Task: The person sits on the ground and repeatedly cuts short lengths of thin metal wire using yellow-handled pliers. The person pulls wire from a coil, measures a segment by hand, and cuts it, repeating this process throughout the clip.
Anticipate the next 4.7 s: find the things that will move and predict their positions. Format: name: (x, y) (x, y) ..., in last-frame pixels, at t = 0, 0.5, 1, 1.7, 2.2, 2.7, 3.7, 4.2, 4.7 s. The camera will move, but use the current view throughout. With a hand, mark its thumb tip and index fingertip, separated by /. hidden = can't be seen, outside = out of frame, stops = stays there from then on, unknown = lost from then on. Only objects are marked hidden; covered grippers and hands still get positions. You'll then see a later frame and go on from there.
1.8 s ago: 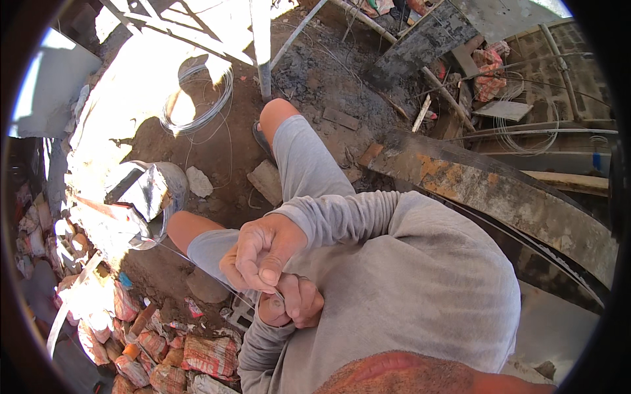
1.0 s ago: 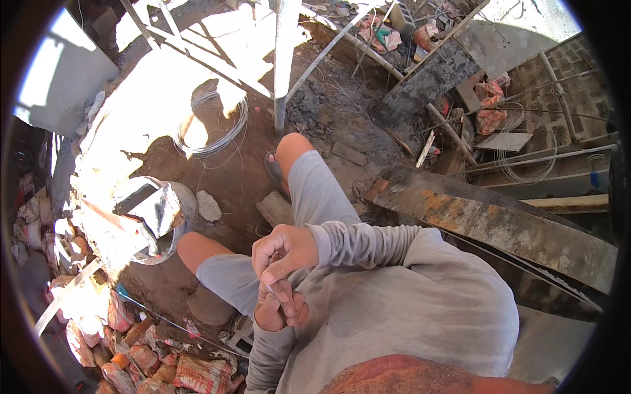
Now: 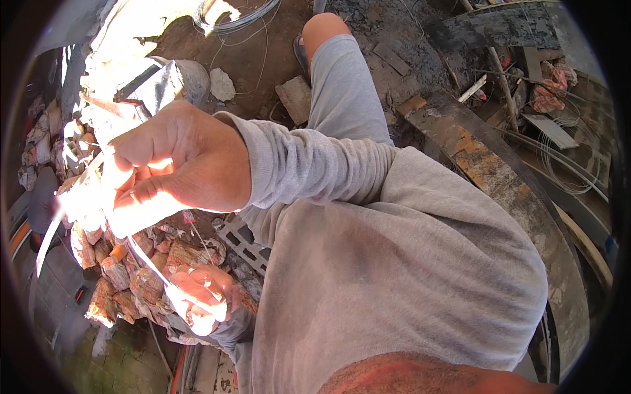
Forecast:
thin metal wire strands: (163, 278) (300, 137) (370, 189) (393, 74) (374, 81) (355, 21) hidden hidden hidden
thin metal wire strands: hidden hidden hidden hidden hidden hidden (246, 170) (238, 181) (233, 194)
left hand: (198, 315)/(216, 302) (239, 218)/(234, 218) (309, 209)/(305, 194) (336, 64)/(347, 47) (219, 153)/(218, 137) (235, 147)/(235, 133) (237, 182)/(236, 178) (222, 207)/(217, 207) (218, 238)/(216, 240)
right hand: (131, 216)/(125, 207) (374, 12)/(368, 14) (430, 49)/(414, 46) (413, 96)/(409, 98) (391, 106)/(389, 107) (394, 107)/(390, 117) (351, 32)/(371, 29) (352, 24)/(369, 24) (336, 26)/(359, 20)

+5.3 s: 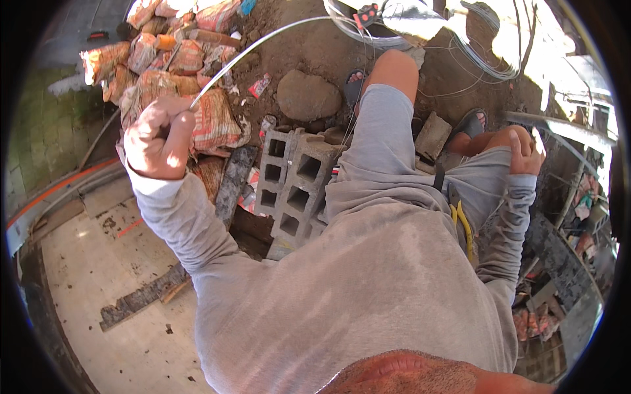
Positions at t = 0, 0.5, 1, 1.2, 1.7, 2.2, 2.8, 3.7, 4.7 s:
thin metal wire strands: (296, 24) (495, 90) (531, 213) (551, 197) (511, 152) (537, 167) (525, 175) (516, 183) (511, 169)
right hand: (510, 136)/(533, 130) (482, 66)/(500, 38) (598, 205)/(598, 199) (598, 171)/(596, 166) (595, 98)/(596, 108) (573, 148)/(565, 115) (551, 154)/(547, 126) (499, 183)/(499, 158) (516, 161)/(510, 154)

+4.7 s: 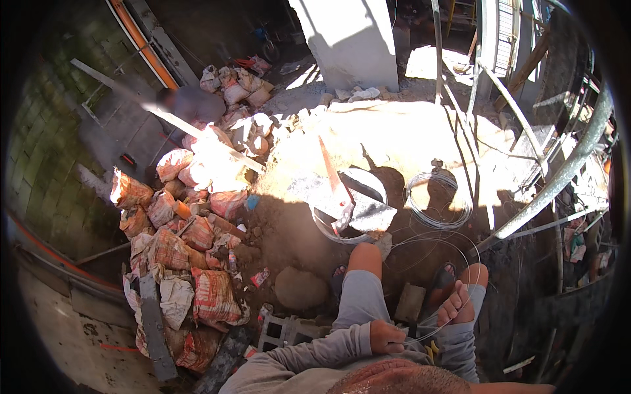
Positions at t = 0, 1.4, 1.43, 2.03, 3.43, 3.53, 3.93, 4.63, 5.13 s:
thin metal wire strands: (463, 294) (457, 306) (455, 308) (436, 311) (423, 319) (420, 319) (415, 325) (404, 321) (401, 330)
left hand: (400, 348)/(395, 341) (397, 331)/(405, 328) (396, 331)/(406, 329) (370, 327)/(380, 320) (371, 339)/(385, 330) (378, 333)/(387, 330) (396, 337)/(400, 328) (374, 326)/(391, 319) (401, 324)/(404, 329)
right hand: (468, 286)/(460, 284) (467, 295)/(458, 287) (465, 295)/(457, 288) (451, 300)/(446, 293) (434, 300)/(425, 294) (430, 304)/(419, 298) (426, 313)/(416, 301) (436, 306)/(430, 300) (413, 315)/(410, 304)

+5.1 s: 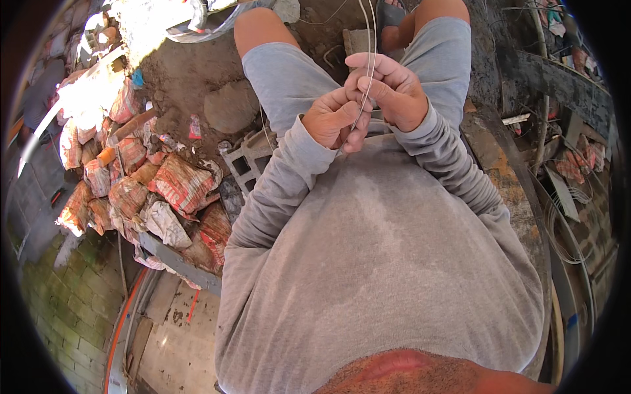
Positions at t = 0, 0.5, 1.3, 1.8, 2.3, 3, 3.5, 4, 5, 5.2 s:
thin metal wire strands: (361, 108) (359, 93) (353, 122) (369, 117) (363, 132) (385, 123) (377, 121) (377, 145) (376, 119) (383, 137)
left hand: (356, 99)/(365, 105) (344, 110)/(352, 96) (357, 101)/(368, 111) (361, 123)/(366, 129) (360, 99)/(380, 115) (382, 106)/(391, 116) (381, 118)/(374, 122) (365, 127)/(380, 139) (375, 111)/(387, 121) (375, 130)/(395, 135)
right hand: (368, 79)/(355, 63) (383, 59)/(372, 51) (366, 86)/(355, 73) (401, 38)/(386, 30) (390, 62)/(368, 45) (392, 90)/(373, 72) (415, 59)/(385, 45) (410, 73)/(395, 86) (394, 69)/(373, 60) (399, 81)/(382, 82)

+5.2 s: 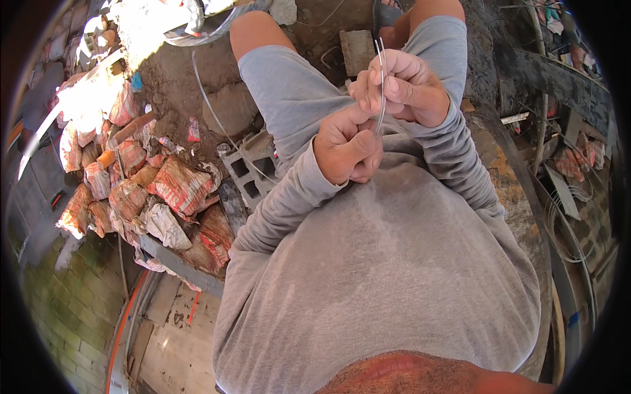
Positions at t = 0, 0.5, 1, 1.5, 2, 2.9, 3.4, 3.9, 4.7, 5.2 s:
yellow-handled pliers: (418, 125) (418, 125) (418, 125) (418, 125) (418, 125) (386, 102) (383, 101) (383, 102) (386, 88) (393, 32)
thin metal wire strands: (376, 138) (386, 136) (385, 139) (360, 166) (305, 104) (341, 93) (355, 86) (270, 141) (263, 134) (257, 128)
left hand: (367, 131)/(388, 136) (383, 130)/(394, 148) (385, 138)/(395, 158) (359, 154)/(383, 175) (309, 105)/(320, 94) (332, 94)/(346, 87) (348, 91)/(354, 83) (351, 99)/(350, 96) (362, 86)/(358, 86) (369, 85)/(372, 83)
right hand: (391, 81)/(373, 83) (399, 86)/(375, 78) (402, 77)/(384, 71) (386, 111)/(382, 109) (404, 105)/(399, 81) (401, 132)/(376, 112) (404, 136)/(390, 111) (405, 134)/(395, 118) (381, 99)/(399, 99) (382, 49)/(394, 55)

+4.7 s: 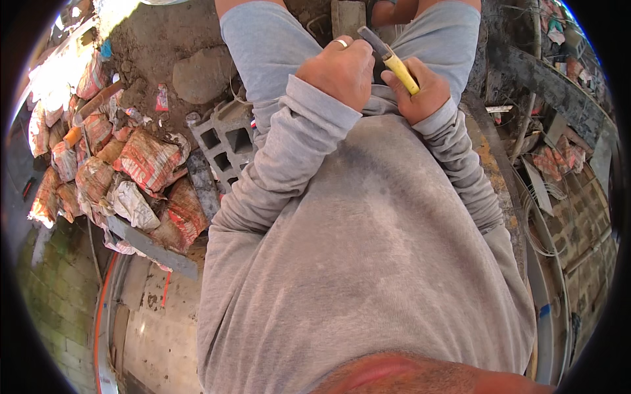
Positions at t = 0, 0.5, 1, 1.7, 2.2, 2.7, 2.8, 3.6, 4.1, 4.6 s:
yellow-handled pliers: (392, 62) (409, 6) (429, 105) hidden hidden hidden hidden hidden hidden hidden
thin metal wire strands: (245, 101) (240, 93) (352, 49) (354, 49) (318, 62) (356, 59) (358, 59) (349, 39) (354, 94) (375, 168)
left hand: (367, 56)/(362, 56) (383, 56)/(385, 55) (345, 50)/(363, 41) (352, 56)/(351, 48) (311, 30)/(324, 33) (344, 53)/(348, 47) (344, 50)/(345, 50) (330, 56)/(342, 50) (349, 89)/(355, 98) (375, 153)/(371, 177)
right hand: (383, 73)/(400, 76) (390, 21)/(400, 29) (429, 123)/(438, 94) (373, 41)/(363, 36) (364, 40)/(353, 40) (364, 30)/(355, 30) (372, 27)/(359, 26) (375, 30)/(364, 18) (384, 74)/(368, 69) (397, 141)/(394, 151)

